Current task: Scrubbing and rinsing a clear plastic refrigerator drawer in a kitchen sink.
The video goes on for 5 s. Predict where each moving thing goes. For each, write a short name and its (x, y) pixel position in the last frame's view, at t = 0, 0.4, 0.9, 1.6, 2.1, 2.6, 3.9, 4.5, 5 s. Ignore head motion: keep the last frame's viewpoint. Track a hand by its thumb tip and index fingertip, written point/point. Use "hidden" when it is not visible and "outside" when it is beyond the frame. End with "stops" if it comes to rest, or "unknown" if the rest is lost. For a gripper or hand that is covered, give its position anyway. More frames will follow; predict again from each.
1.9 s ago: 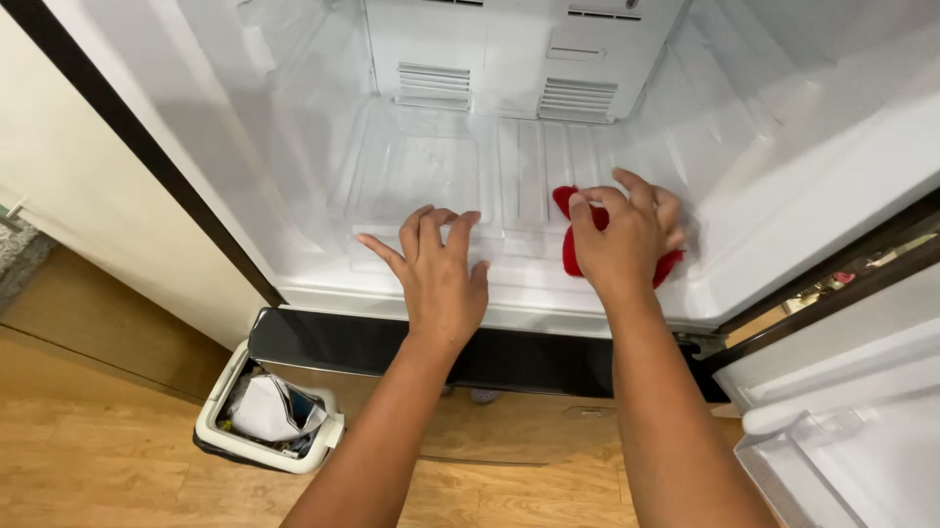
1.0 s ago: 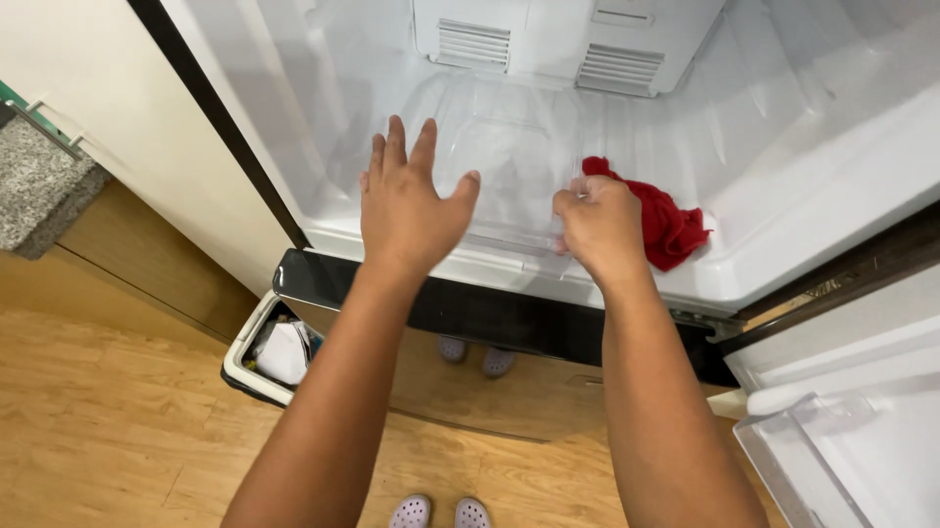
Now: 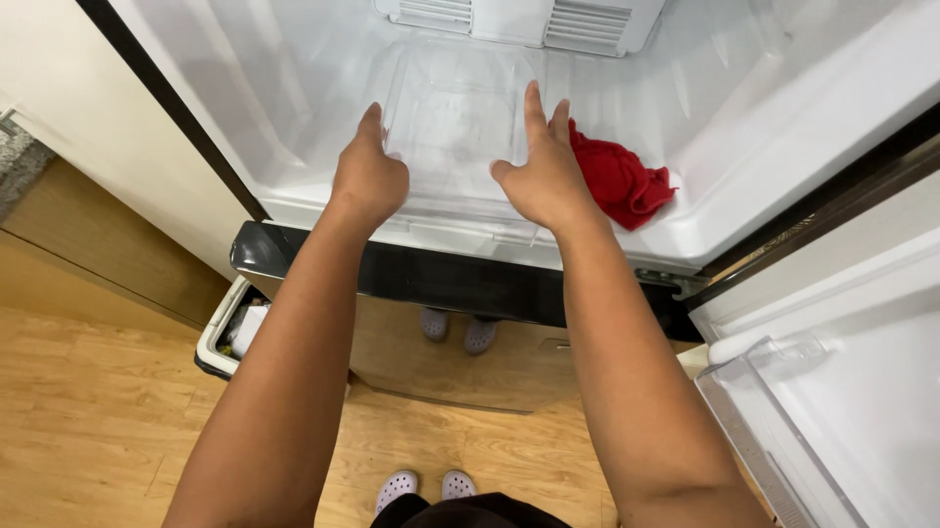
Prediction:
clear plastic refrigerator drawer: (458, 144) (465, 142) (441, 127) (416, 168) (337, 218) (222, 270) outside outside outside
red cleaning cloth: (617, 179) (609, 182) (552, 142) (495, 142) (404, 176) (296, 241) outside outside outside
left hand: (381, 166)/(370, 105) (388, 178)/(378, 115) (366, 177)/(351, 118) (348, 193)/(326, 149) (248, 214)/(239, 194) (111, 278)/(101, 243) outside outside outside
right hand: (496, 169)/(539, 81) (566, 173)/(579, 140) (549, 135)/(548, 125) (488, 147)/(497, 105) (395, 175)/(413, 145) (295, 244)/(314, 194) outside outside outside

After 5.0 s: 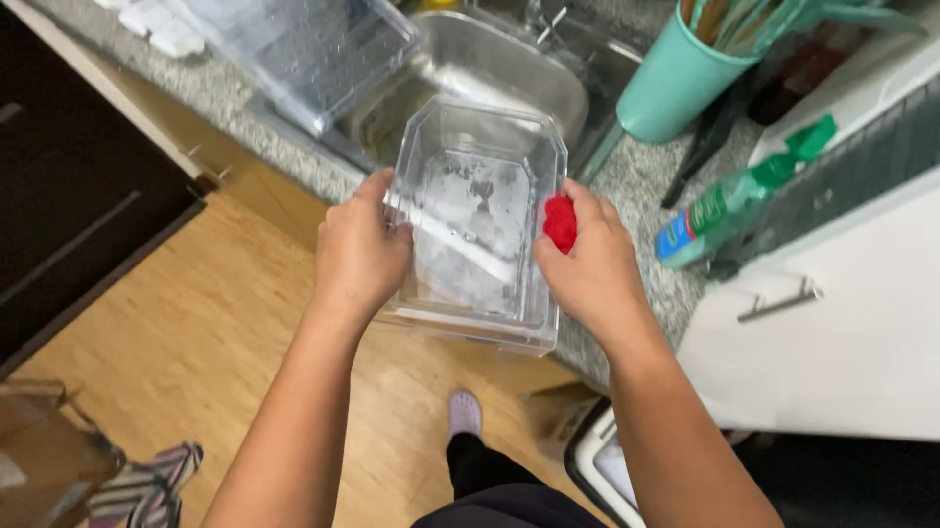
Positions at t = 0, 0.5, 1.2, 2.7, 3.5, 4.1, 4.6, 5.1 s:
clear plastic refrigerator drawer: (474, 227) (465, 186) (464, 155) (451, 118) (467, 120) (461, 117) (455, 109) (450, 106)
red cleaning cloth: (560, 223) (552, 196) (569, 177) (589, 266) stops
left hand: (402, 225)/(388, 172) (395, 179)/(392, 138) (405, 141)/(400, 105) (398, 96)/(395, 61) (400, 49)/(404, 33) (412, 33)/(423, 7) (410, 28)/outside (422, 19)/outside
right hand: (545, 236)/(571, 180) (518, 192)/(557, 148) (545, 142)/(564, 118) (492, 152)/(508, 143) (491, 135)/(515, 130) (485, 129)/(501, 123) (479, 122)/(500, 116) (478, 119)/(498, 114)

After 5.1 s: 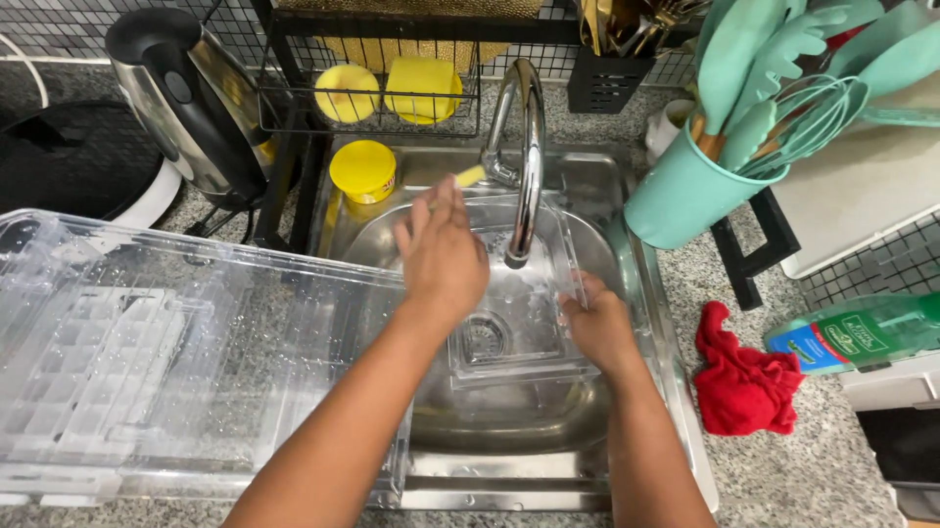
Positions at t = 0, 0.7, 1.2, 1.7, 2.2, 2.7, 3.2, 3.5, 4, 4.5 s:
clear plastic refrigerator drawer: (514, 290) (526, 289) (535, 291) (526, 296) (526, 290) (525, 293) (526, 292) (524, 289) (535, 301) (548, 304)
round yellow sponge: (467, 177) (535, 267) (523, 290) (509, 289) (510, 278) (510, 280) (512, 279) (511, 279) (521, 302) (531, 298)
left hand: (471, 243)/(450, 186) (522, 316)/(512, 272) (498, 331)/(453, 259) (483, 335)/(451, 267) (476, 330)/(449, 264) (474, 327)/(450, 265) (474, 326)/(449, 265) (474, 326)/(447, 269) (488, 333)/(471, 298) (498, 335)/(482, 298)
right hand: (562, 295)/(569, 274) (570, 300)/(573, 280) (578, 302)/(587, 285) (551, 215)/(547, 192) (516, 185)/(524, 177) (533, 165)/(533, 164) (531, 191)/(532, 173) (540, 209)/(552, 159) (517, 338)/(507, 294) (534, 322)/(526, 293)

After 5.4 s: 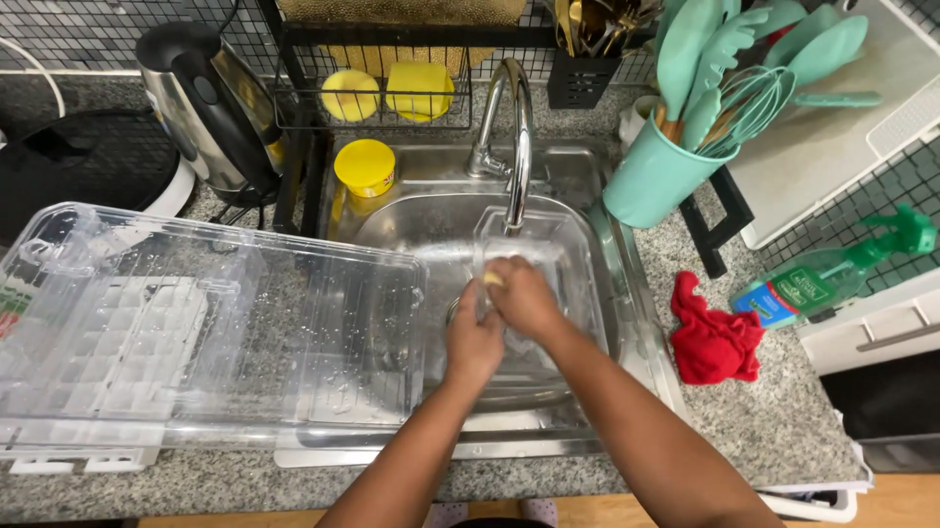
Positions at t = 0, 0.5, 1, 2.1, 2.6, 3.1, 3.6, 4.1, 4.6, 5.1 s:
clear plastic refrigerator drawer: (538, 298) (539, 277) (541, 281) (536, 265) (533, 270) (540, 271) (530, 266) (546, 277) stops
round yellow sponge: (495, 276) (501, 294) (507, 313) (489, 256) (530, 270) (520, 232) (479, 291) (523, 194) (576, 193) (579, 198)
left hand: (492, 313)/(474, 281) (495, 293)/(474, 273) (491, 294)/(485, 278) (493, 282)/(480, 267) (490, 285)/(478, 269) (501, 284)/(481, 264) (490, 297)/(469, 262) (498, 316)/(490, 262) (500, 321)/(485, 268) (504, 324)/(481, 278)
right hand: (498, 284)/(493, 261) (546, 275)/(546, 254) (507, 322)/(492, 295) (493, 270)/(490, 246) (540, 295)/(531, 268) (525, 252)/(520, 234) (499, 302)/(494, 287) (532, 215)/(525, 201) (576, 209)/(577, 186) (585, 207)/(580, 190)

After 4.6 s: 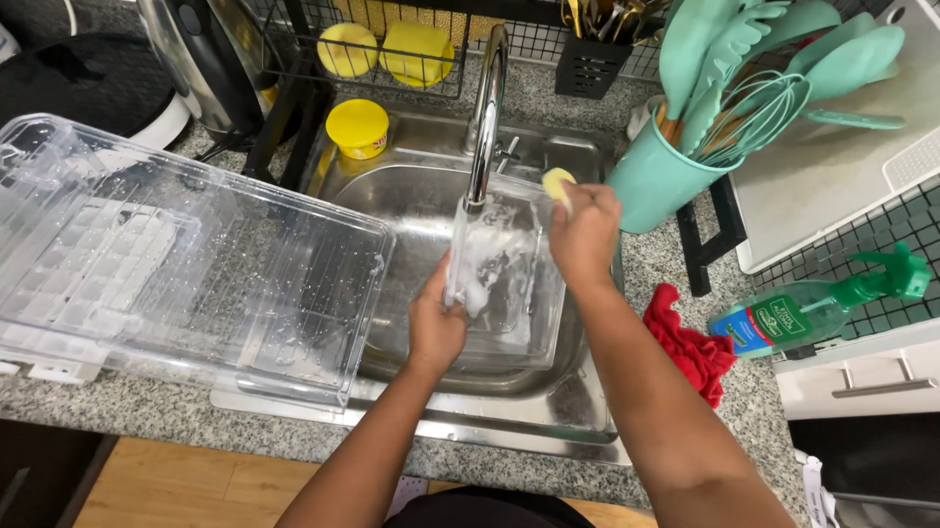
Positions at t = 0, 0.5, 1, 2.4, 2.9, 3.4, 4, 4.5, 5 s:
clear plastic refrigerator drawer: (504, 270) (511, 275) (503, 291) (501, 291) (501, 284) (514, 281) (518, 283) (515, 284) (508, 286)
round yellow sponge: (560, 188) (561, 193) (525, 229) (550, 245) (547, 243) (505, 244) (493, 245) (503, 250) (531, 242)
left hand: (460, 306)/(452, 249) (464, 310)/(448, 259) (470, 286)/(429, 240) (462, 281)/(435, 238) (454, 277)/(430, 228) (459, 285)/(435, 233) (459, 289)/(437, 238) stops
right hand: (557, 204)/(562, 180) (566, 204)/(563, 184) (545, 242)/(525, 217) (554, 273)/(566, 211) (555, 271)/(557, 208) (507, 266)/(511, 209) (502, 274)/(511, 208) (503, 268)/(528, 214) (523, 265)/(549, 211)

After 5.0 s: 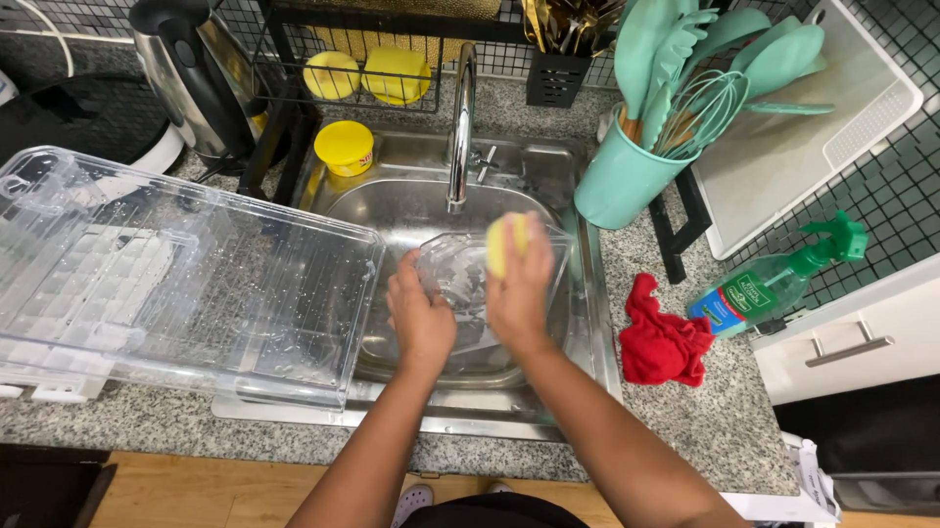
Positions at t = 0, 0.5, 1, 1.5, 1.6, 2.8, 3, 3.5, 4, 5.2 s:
clear plastic refrigerator drawer: (488, 289) (484, 288) (483, 289) (477, 290) (478, 290) (492, 279) (499, 271) (493, 287) (484, 291) (476, 281)
round yellow sponge: (505, 245) (533, 243) (545, 241) (523, 237) (546, 236) (589, 208) (595, 203) (512, 230) (479, 256) (505, 235)
left hand: (439, 299)/(414, 253) (439, 300)/(416, 250) (440, 299)/(415, 249) (434, 299)/(410, 254) (436, 298)/(411, 254) (439, 308)/(410, 269) (448, 303)/(419, 274) (473, 309)/(431, 263) (451, 292)/(440, 249) (442, 294)/(435, 256)
right hand: (500, 267)/(519, 214) (518, 264)/(541, 216) (527, 268)/(546, 218) (511, 271)/(516, 216) (528, 264)/(542, 212) (561, 218)/(587, 190) (567, 212)/(592, 182) (501, 237)/(499, 207) (477, 271)/(457, 245) (499, 267)/(478, 234)

